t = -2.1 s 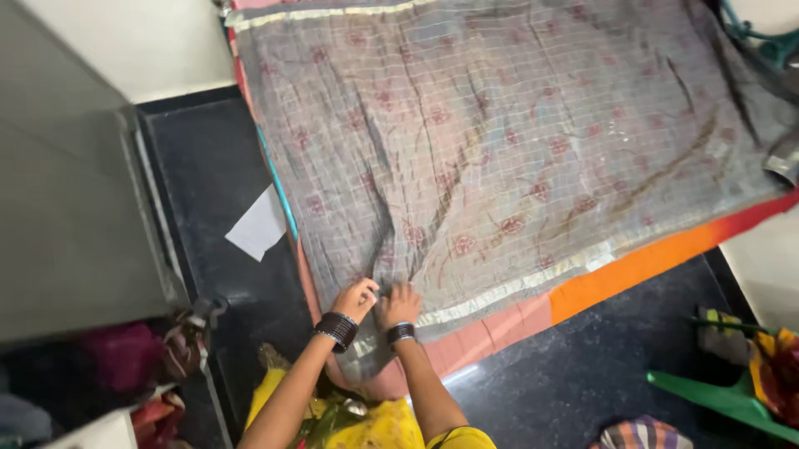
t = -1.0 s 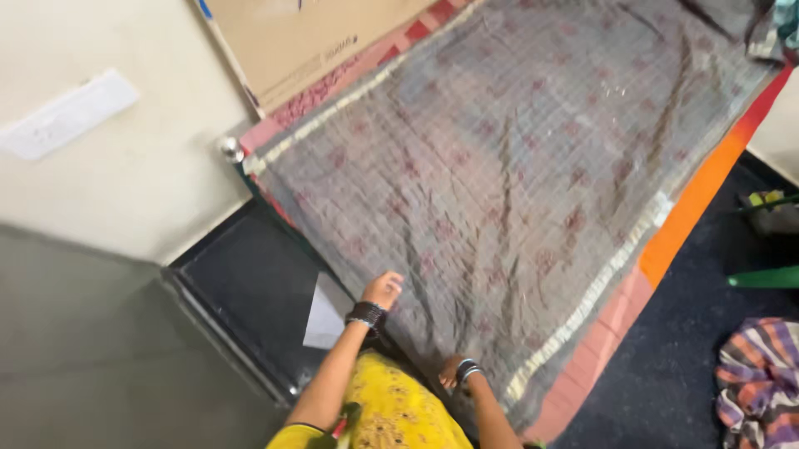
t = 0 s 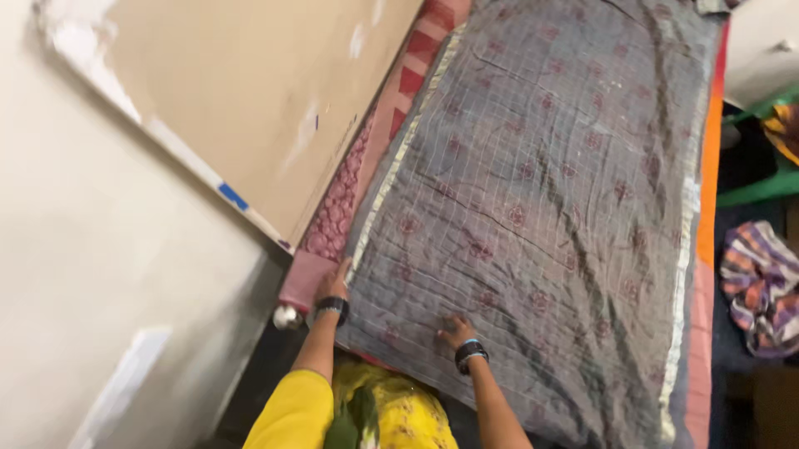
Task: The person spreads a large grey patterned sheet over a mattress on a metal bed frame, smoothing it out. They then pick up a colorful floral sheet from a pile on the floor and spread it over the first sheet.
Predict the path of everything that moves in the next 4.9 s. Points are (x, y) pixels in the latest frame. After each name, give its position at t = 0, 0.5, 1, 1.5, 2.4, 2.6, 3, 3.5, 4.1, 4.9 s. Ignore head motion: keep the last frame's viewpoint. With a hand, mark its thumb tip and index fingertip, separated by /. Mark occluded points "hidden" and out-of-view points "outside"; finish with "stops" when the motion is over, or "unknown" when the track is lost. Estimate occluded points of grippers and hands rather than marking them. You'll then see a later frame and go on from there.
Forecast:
grey patterned sheet: (543, 187) (531, 198) (521, 200) (503, 197) (496, 201) (507, 199) (519, 198) (553, 218) (517, 229) (521, 199)
left hand: (341, 278)/(349, 255) (292, 290)/(303, 261) (366, 314)/(369, 292) (447, 362)/(445, 331) (472, 362)/(465, 343) (487, 389)/(493, 362) (494, 403)/(487, 374) (623, 444)/(616, 415) (598, 411)/(600, 398) (539, 399)/(539, 396)
right hand: (431, 326)/(441, 306) (406, 331)/(414, 314) (475, 361)/(488, 348) (566, 411)/(587, 398) (601, 422)/(618, 436) (633, 444)/outside outside outside/(654, 436) (660, 443)/(673, 439) (590, 439)/(596, 403)

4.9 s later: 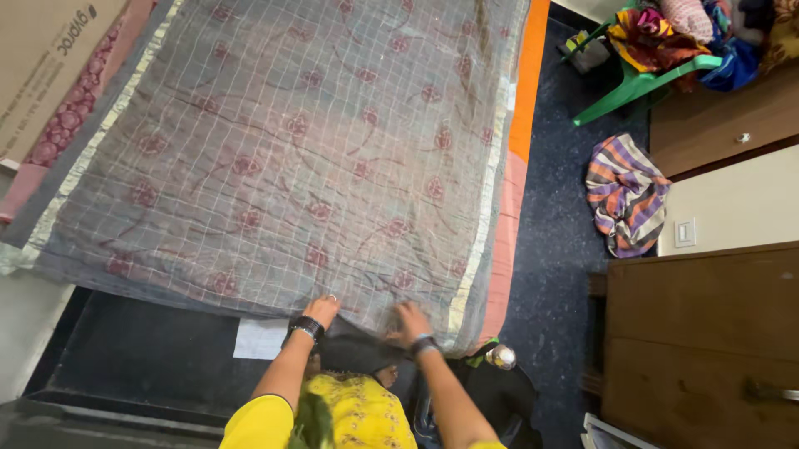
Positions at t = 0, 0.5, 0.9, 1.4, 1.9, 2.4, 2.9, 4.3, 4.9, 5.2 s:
grey patterned sheet: (318, 106) (329, 104) (330, 98) (336, 87) (334, 88) (329, 81) (307, 73) (294, 67) (261, 25) (287, 65)
left hand: (337, 306)/(339, 304) (339, 326)/(334, 320) (252, 266)/(249, 258) (225, 253)/(230, 245) (219, 267)/(221, 267) (148, 241)/(152, 228) (91, 222)/(42, 190) (55, 155)/(40, 164) (21, 137)/(24, 144) (40, 177)/(27, 180)
right hand: (386, 337)/(392, 301) (381, 328)/(381, 325) (360, 304)/(363, 280) (346, 274)/(346, 272) (342, 286)/(344, 281) (323, 267)/(325, 261) (265, 264)/(275, 252) (236, 246)/(240, 237) (247, 219)/(248, 202) (226, 242)/(231, 237)

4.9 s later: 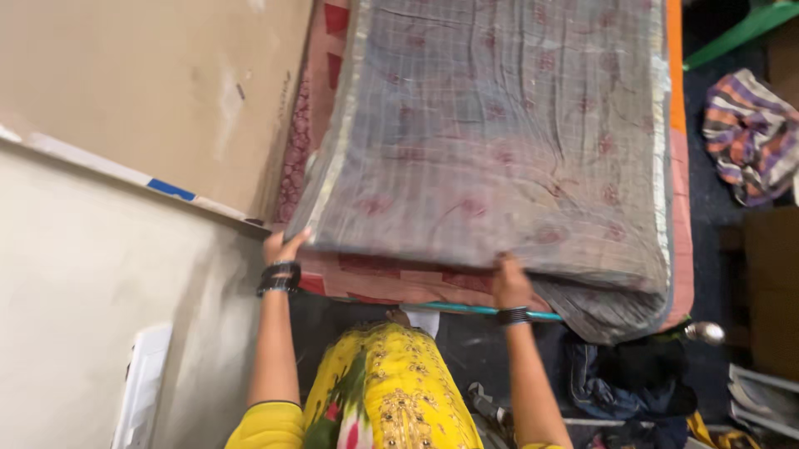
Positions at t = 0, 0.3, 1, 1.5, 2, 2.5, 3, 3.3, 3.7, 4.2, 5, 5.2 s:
grey patterned sheet: (499, 94) (496, 114) (488, 113) (491, 112) (491, 121) (497, 137) (497, 151) (518, 145) (536, 141) (528, 143) (547, 122) (561, 123)
left hand: (309, 230)/(302, 232) (304, 252)/(291, 255) (342, 265)/(341, 257) (447, 299)/(450, 295) (447, 287)/(456, 280) (510, 303)/(506, 296) (564, 300)/(543, 298) (563, 282)/(548, 295) (561, 269)/(553, 269) (560, 287)/(559, 294) (641, 308)/(621, 288) (657, 309)/(629, 294)
right hand: (502, 266)/(502, 252) (462, 281)/(464, 276) (490, 293)/(502, 277) (519, 297)/(538, 280) (590, 315)/(609, 301) (597, 316)/(595, 310) (650, 300)/(656, 305) (700, 308)/(695, 308) (719, 300)/(712, 303) (685, 304)/(684, 317) (660, 327)/(646, 312) (693, 297)/(679, 275)

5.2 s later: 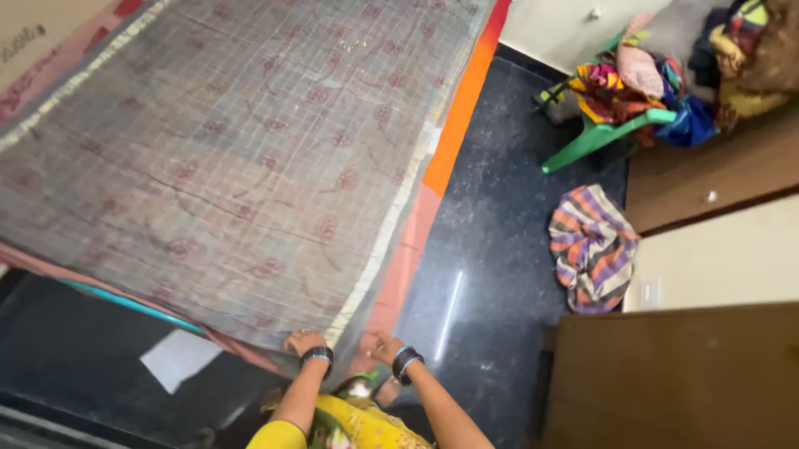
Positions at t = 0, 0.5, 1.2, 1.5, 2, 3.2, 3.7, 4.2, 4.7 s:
grey patterned sheet: (237, 125) (236, 144) (236, 144) (236, 144) (236, 144) outside outside outside outside
left hand: (332, 361)/(315, 338) (395, 270)/(388, 264) (478, 82)/(482, 92) (499, 57)/(498, 60) (490, 11)/(489, 11) outside outside outside outside
right hand: (361, 352)/(366, 327) (422, 272)/(420, 257) (495, 115)/(494, 96) (511, 75)/(511, 60) (513, 7)/outside outside outside outside outside

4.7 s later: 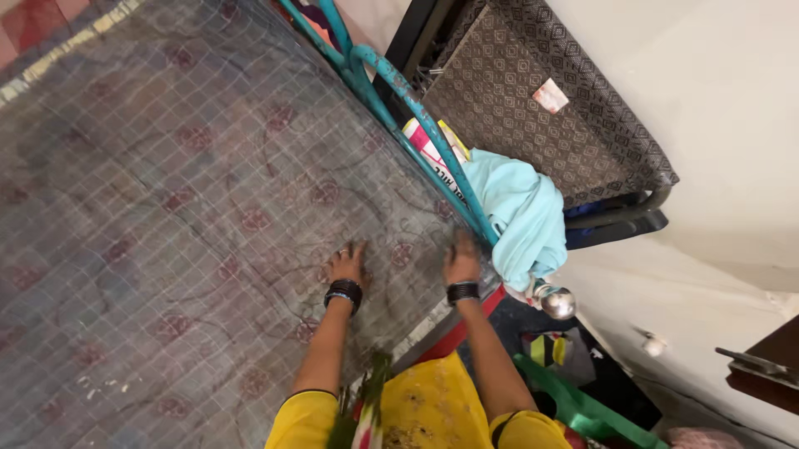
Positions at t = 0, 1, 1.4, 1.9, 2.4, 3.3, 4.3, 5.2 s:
grey patterned sheet: (150, 274) (123, 226) (105, 222) (70, 227) (54, 256) (53, 244) (32, 274) (112, 339)
left hand: (368, 276)/(363, 242) (305, 215)/(263, 162) (304, 216)/(257, 155) (304, 218)/(260, 157) (304, 218)/(260, 159) (302, 220)/(261, 159) (302, 217)/(260, 156) (313, 218)/(284, 177)
right hand: (446, 242)/(460, 221) (352, 138)/(372, 105) (348, 125)/(370, 101) (288, 71)/(300, 27) (258, 37)/outside (308, 94)/(325, 59) (224, 43)/outside (358, 147)/(365, 111)

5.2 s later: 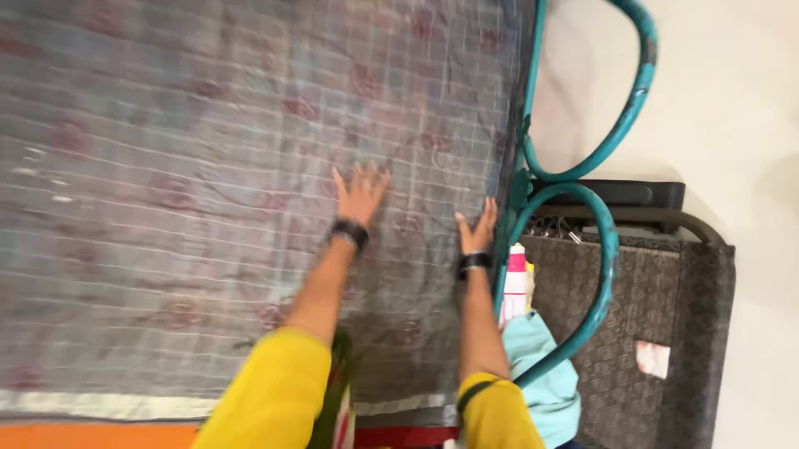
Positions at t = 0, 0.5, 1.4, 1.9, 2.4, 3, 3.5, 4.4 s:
grey patterned sheet: (137, 175) outside outside outside hidden hidden hidden hidden
left hand: (367, 224)/(385, 175) (382, 349)/(391, 320) outside outside outside outside outside outside
right hand: (456, 214)/(489, 197) (419, 372)/(459, 357) outside outside outside outside outside outside

